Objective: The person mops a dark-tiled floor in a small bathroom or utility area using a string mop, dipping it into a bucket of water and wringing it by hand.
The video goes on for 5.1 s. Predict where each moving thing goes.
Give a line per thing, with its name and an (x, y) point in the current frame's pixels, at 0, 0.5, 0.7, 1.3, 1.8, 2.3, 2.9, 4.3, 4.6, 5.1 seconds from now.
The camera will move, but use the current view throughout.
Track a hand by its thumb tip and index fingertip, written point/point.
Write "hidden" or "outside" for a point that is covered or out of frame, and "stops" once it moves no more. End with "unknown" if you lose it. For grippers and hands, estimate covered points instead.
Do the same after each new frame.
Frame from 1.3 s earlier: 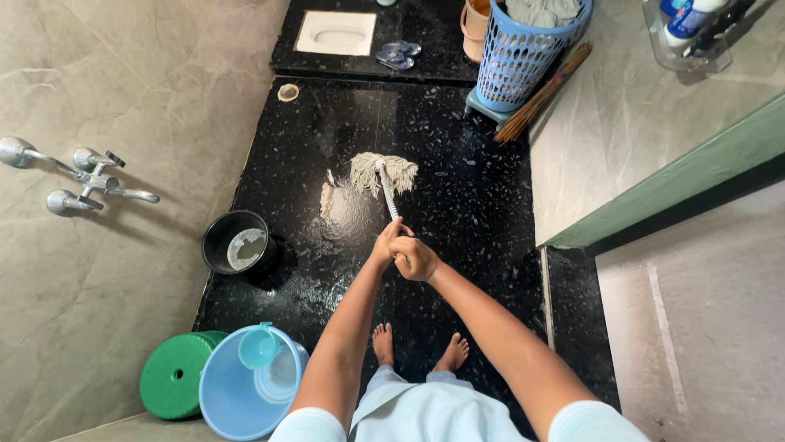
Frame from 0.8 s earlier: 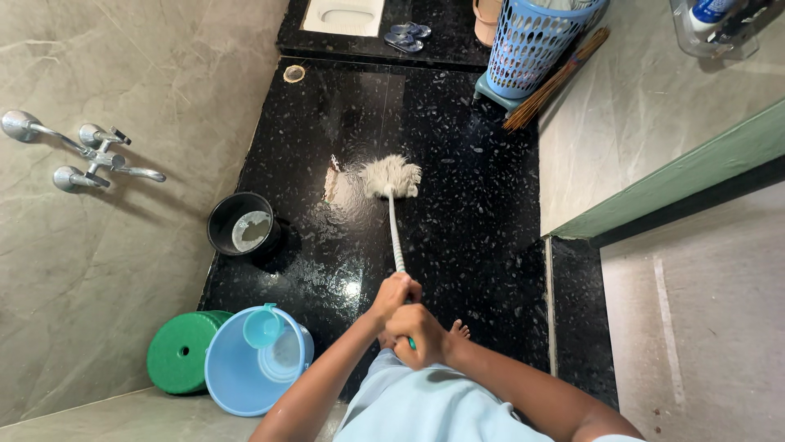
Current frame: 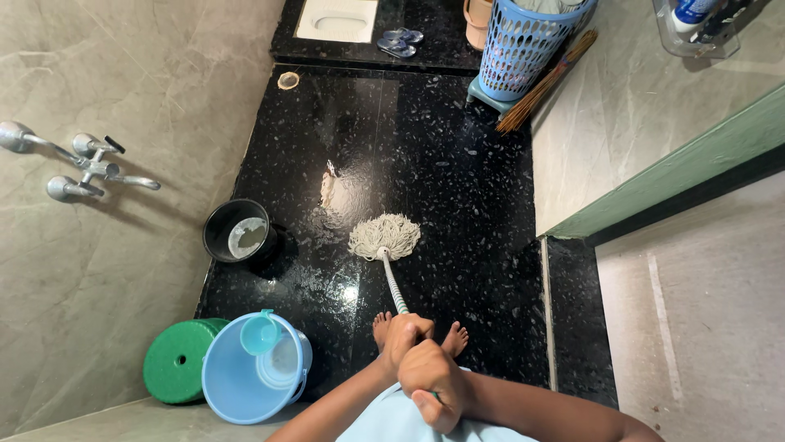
white string mop with striped handle: (389, 269) (380, 200) (378, 177) (387, 230) (391, 276) (378, 235) (375, 171) (434, 163) (435, 149) (451, 213)
left hand: (413, 323)/(419, 341) (392, 243)/(392, 235) (389, 236)/(383, 219) (437, 299)/(433, 285) (454, 345)/(436, 344) (403, 294)/(391, 294) (390, 283)/(373, 256) (435, 259)/(431, 236) (434, 281)/(433, 261) (475, 314)/(478, 299)
right hand: (419, 398)/(431, 393) (394, 274)/(397, 276) (379, 221)/(383, 227) (430, 318)/(441, 329) (446, 407)/(458, 400) (383, 342)/(389, 343) (369, 241)/(377, 249) (444, 209)/(440, 214) (438, 181)/(444, 194) (466, 323)/(476, 336)

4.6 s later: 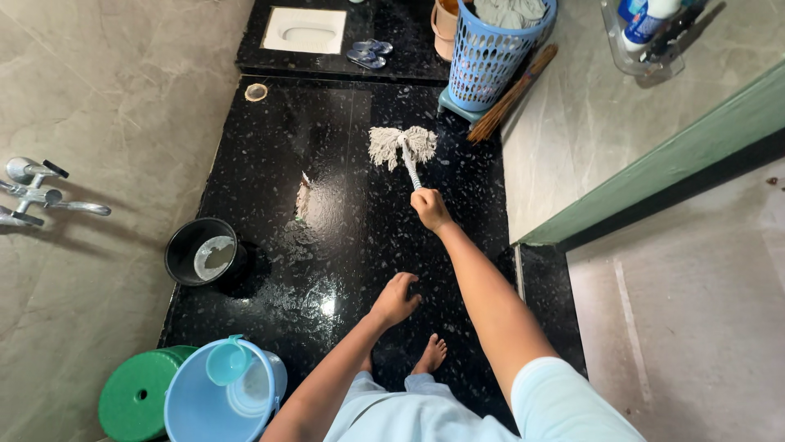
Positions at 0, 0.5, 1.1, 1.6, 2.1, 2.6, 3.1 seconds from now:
white string mop with striped handle: (410, 163) (429, 235) (446, 219) (443, 154) (427, 173) (379, 264) (306, 315)
left hand: (417, 298)/(414, 277) (459, 335)/(462, 320) (468, 314)/(473, 302) (456, 196)/(460, 178) (439, 255)/(441, 249) (411, 241)/(397, 242) (332, 262)/(322, 275)
right hand: (414, 196)/(421, 209) (451, 350)/(461, 363) (452, 339)/(458, 339) (449, 182)/(445, 190) (422, 267)/(424, 270) (391, 309)/(397, 311) (265, 385)/(285, 388)

